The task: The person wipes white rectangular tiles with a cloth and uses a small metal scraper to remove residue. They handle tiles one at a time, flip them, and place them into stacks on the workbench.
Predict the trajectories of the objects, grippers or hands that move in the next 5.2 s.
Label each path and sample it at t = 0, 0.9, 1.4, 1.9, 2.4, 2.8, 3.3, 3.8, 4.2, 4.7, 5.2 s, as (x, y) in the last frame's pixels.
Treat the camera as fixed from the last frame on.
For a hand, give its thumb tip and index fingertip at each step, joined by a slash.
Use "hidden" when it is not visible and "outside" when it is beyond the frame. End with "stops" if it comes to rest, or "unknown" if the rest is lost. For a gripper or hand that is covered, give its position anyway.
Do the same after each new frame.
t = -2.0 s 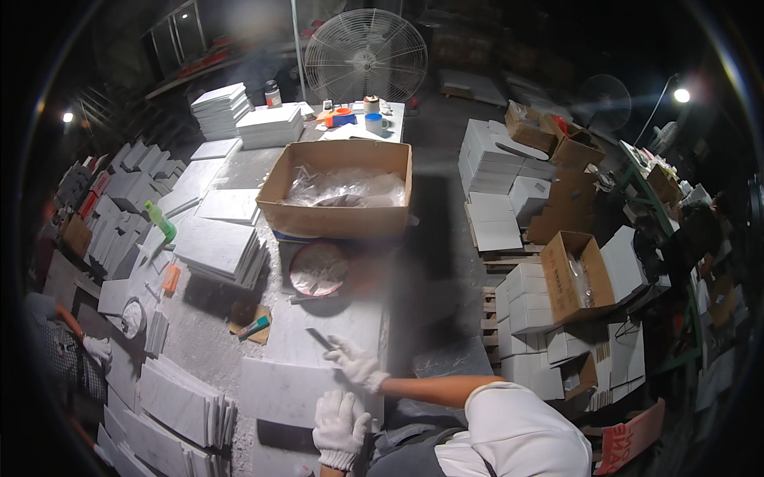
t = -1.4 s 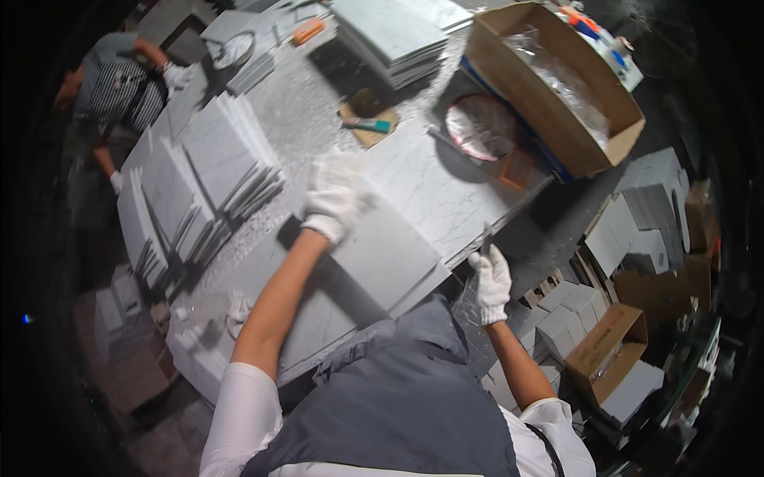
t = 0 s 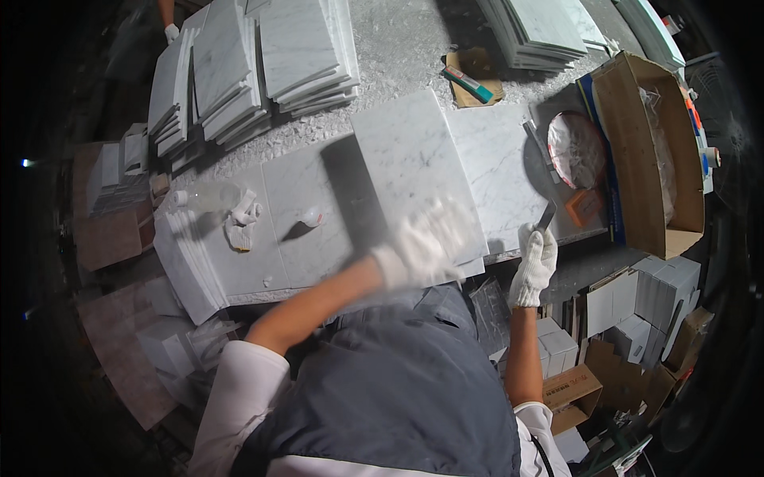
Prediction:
small metal scraper blade: (546, 218) (577, 165) (573, 164) (545, 161) (401, 159) (391, 158) (426, 172) (435, 206) (395, 170) (379, 159) (387, 170)
small white glue bottle with nozzle: (310, 218) (310, 218) (310, 218) (310, 218) (310, 218) (310, 218) (306, 223) (310, 214) (323, 215) stops
left hand: (442, 236)/(446, 210) (417, 252)/(422, 226) (420, 252)/(424, 229) (429, 251)/(434, 231) (366, 265)/(365, 251) (344, 265)/(341, 260) (331, 231)/(302, 212) (331, 214)/(316, 200) (341, 218)/(330, 205) (345, 217)/(332, 206) (348, 216)/(336, 203)
right hand: (537, 234)/(539, 225) (578, 171)/(583, 165) (575, 172)/(577, 168) (556, 182)/(556, 170) (414, 174)/(417, 162) (408, 172)/(411, 156) (426, 193)/(424, 184) (432, 224)/(437, 203) (402, 189)/(396, 166) (393, 176)/(383, 155) (399, 192)/(387, 169)

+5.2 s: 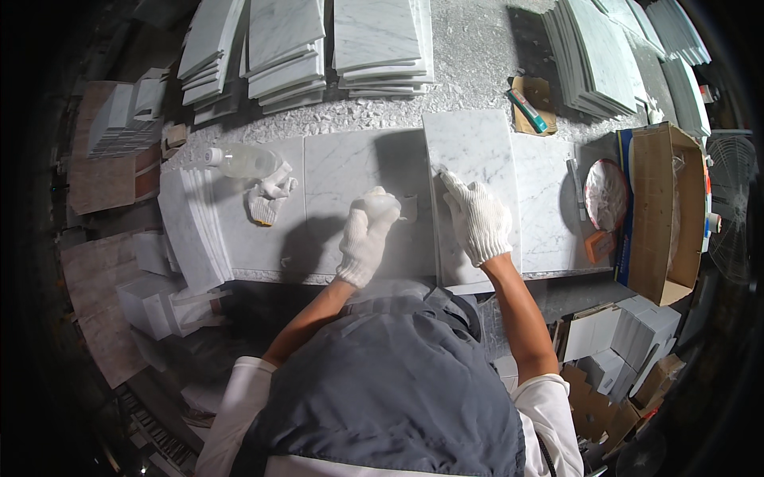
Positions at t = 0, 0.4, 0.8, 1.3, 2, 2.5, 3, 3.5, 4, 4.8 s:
small metal scraper blade: (444, 175) (437, 161) (456, 191) (460, 191) (459, 189) (460, 189) (460, 188) (460, 188) (460, 187) (461, 206)
small white glue bottle with nozzle: (383, 205) (391, 206) (391, 187) (413, 180) (416, 182) (417, 181) (418, 178) (416, 178) (417, 178) (338, 183)
left hand: (397, 212)/(384, 196) (400, 214)/(389, 195) (399, 203)/(387, 182) (414, 195)/(408, 185) (421, 183)/(412, 194) (423, 181)/(413, 194) (423, 181)/(414, 191) (422, 180)/(412, 191) (424, 179)/(413, 192) (351, 186)/(336, 175)
right hand: (452, 200)/(445, 174) (446, 184)/(439, 160) (464, 216)/(458, 185) (463, 219)/(463, 194) (459, 217)/(461, 187) (460, 216)/(461, 187) (460, 216)/(461, 187) (462, 215)/(463, 186) (460, 216)/(462, 186) (457, 231)/(463, 204)

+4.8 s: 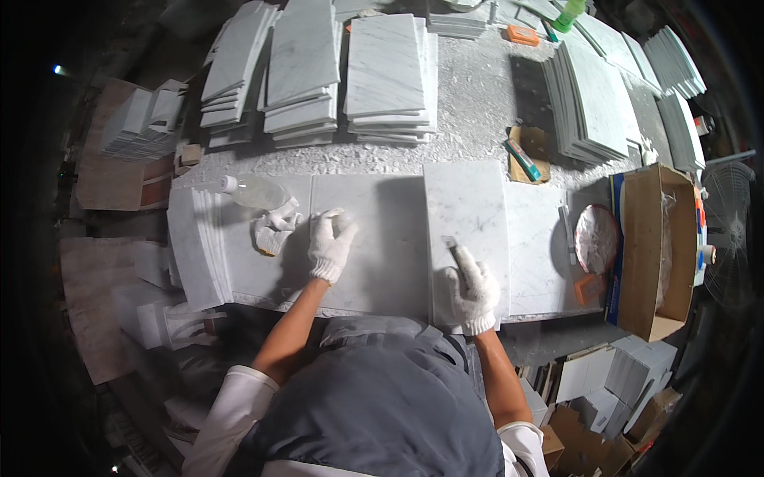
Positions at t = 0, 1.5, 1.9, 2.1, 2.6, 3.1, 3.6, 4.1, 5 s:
small metal scraper blade: (455, 250) (452, 268) (452, 267) (452, 267) (527, 267) (570, 267) (476, 224) (436, 192) (431, 205)
left hand: (353, 226)/(340, 214) (436, 222)/(428, 173) (424, 227)/(428, 185) (438, 223)/(424, 175) (445, 242)/(470, 244) (457, 251)/(486, 251) (439, 255)/(418, 210) (447, 288)/(432, 244) (445, 283)/(432, 237)
right hand: (450, 274)/(457, 249) (450, 293)/(460, 270) (454, 292)/(461, 270) (453, 293)/(460, 270) (517, 282)/(528, 265) (557, 277)/(562, 263) (476, 250)/(485, 231) (445, 220)/(444, 198) (440, 234)/(436, 205)

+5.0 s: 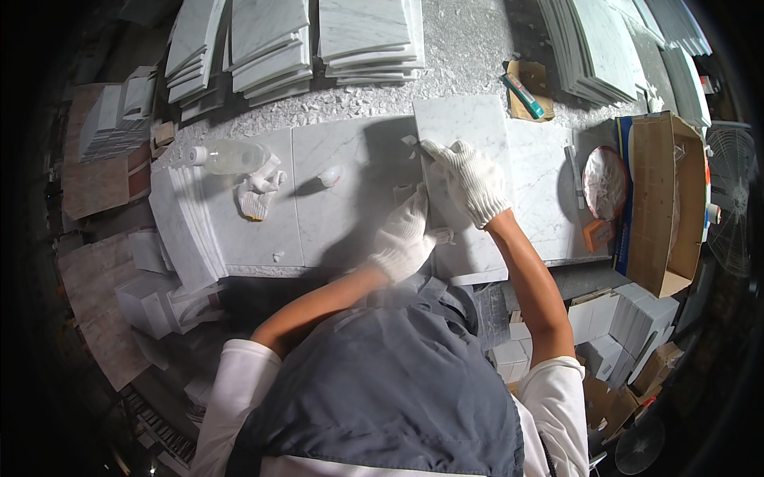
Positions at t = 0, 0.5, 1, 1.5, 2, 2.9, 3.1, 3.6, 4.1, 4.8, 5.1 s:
small metal scraper blade: (425, 147) (427, 129) (500, 198) (491, 209) (490, 210) (489, 209) (493, 208) (579, 235) (497, 222) (500, 226) (536, 201)
white marble tile with dark specks: (464, 185) (464, 185) (464, 185) (464, 185) (464, 185) (464, 185) (464, 185) (464, 185) (462, 184) (463, 184) (437, 161)
small pale wiping scrap: (403, 194) (403, 194) (403, 194) (403, 194) (403, 194) (430, 173) (395, 202) stops
left hand: (447, 231)/(428, 182) (446, 232)/(429, 184) (437, 252)/(433, 225) (443, 182)/(437, 161) (388, 218)/(390, 202) (419, 180)/(414, 180) (387, 212)/(384, 209) (397, 224)/(389, 219) (440, 226)/(419, 211) (443, 207)/(420, 212) (410, 172)/(400, 181)
right hand: (438, 178)/(431, 147) (452, 151)/(434, 128) (503, 224)/(508, 199) (490, 231)/(501, 211) (488, 229)/(499, 209) (488, 230)/(501, 209) (491, 231)/(501, 215) (566, 248)/(563, 241) (506, 242)/(509, 235) (499, 246)/(499, 241) (526, 217)/(525, 211)

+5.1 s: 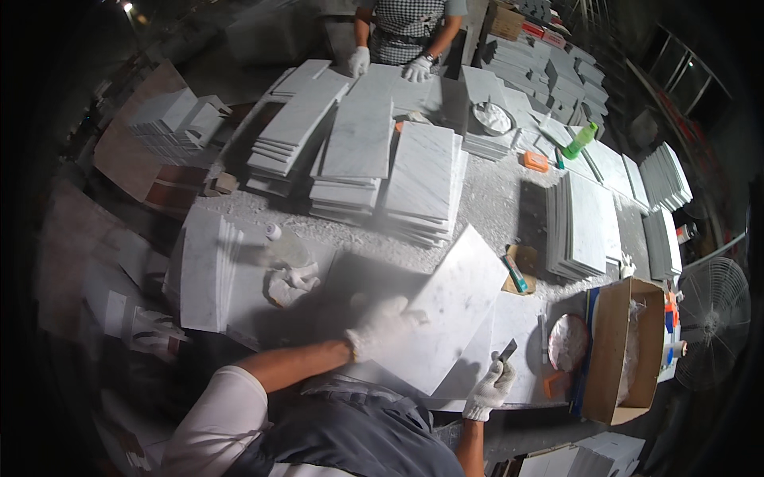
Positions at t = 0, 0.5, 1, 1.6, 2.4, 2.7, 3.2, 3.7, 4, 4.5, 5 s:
small metal scraper blade: (507, 352) (473, 322) (475, 331) (478, 329) (474, 325) (474, 316) (469, 326) (457, 343) (488, 375) (498, 372) (527, 398)
white marble tile with dark specks: (445, 310) (291, 126) (299, 108) stops
left hand: (424, 313)/(414, 318) (268, 126)/(270, 129) (281, 103)/(281, 112) (255, 74)/(255, 76) (416, 392)/(410, 379) (416, 388)/(411, 374) (416, 398)/(411, 386) (411, 394)/(407, 382) (431, 403)/(445, 384) (474, 300)/(489, 272) (452, 404)/(464, 384)
right hand: (497, 363)/(497, 360) (472, 330)/(477, 326) (473, 336)/(477, 334) (474, 336)/(480, 333) (469, 336)/(471, 332) (463, 335)/(477, 325) (463, 339)/(468, 331) (457, 356)/(461, 348) (481, 384)/(487, 379) (490, 381)/(494, 378) (515, 401)/(516, 399)

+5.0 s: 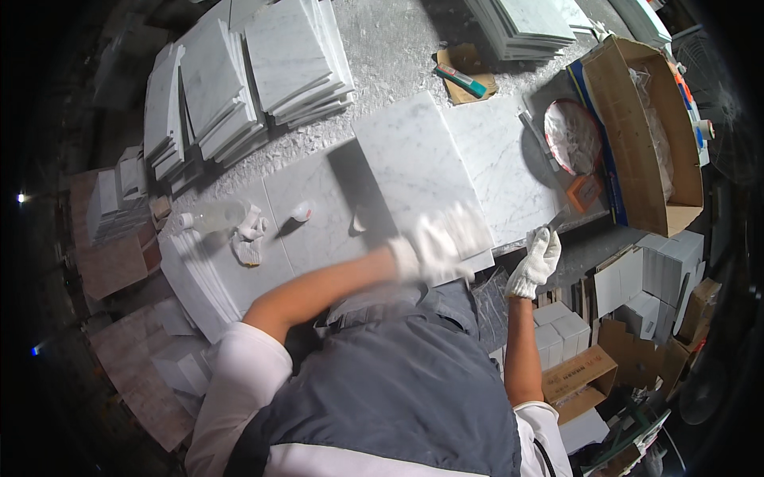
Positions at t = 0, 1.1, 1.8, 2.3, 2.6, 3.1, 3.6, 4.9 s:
small metal scraper blade: (556, 222) (535, 239) (544, 226) (543, 224) (545, 225) (543, 223) (540, 217) (575, 153)
left hand: (465, 267)/(472, 235) (419, 142)/(413, 99) (392, 295)/(393, 291) (377, 265)/(380, 253) (379, 261)/(381, 245) (401, 282)/(413, 272) (401, 288)/(410, 280) (405, 254)/(404, 256)
right hand: (543, 231)/(545, 227) (534, 244)/(535, 239) (531, 239)/(533, 235) (531, 239)/(532, 235) (532, 241)/(532, 237) (533, 238)/(531, 234) (531, 234)/(528, 230) (580, 158)/(583, 154)

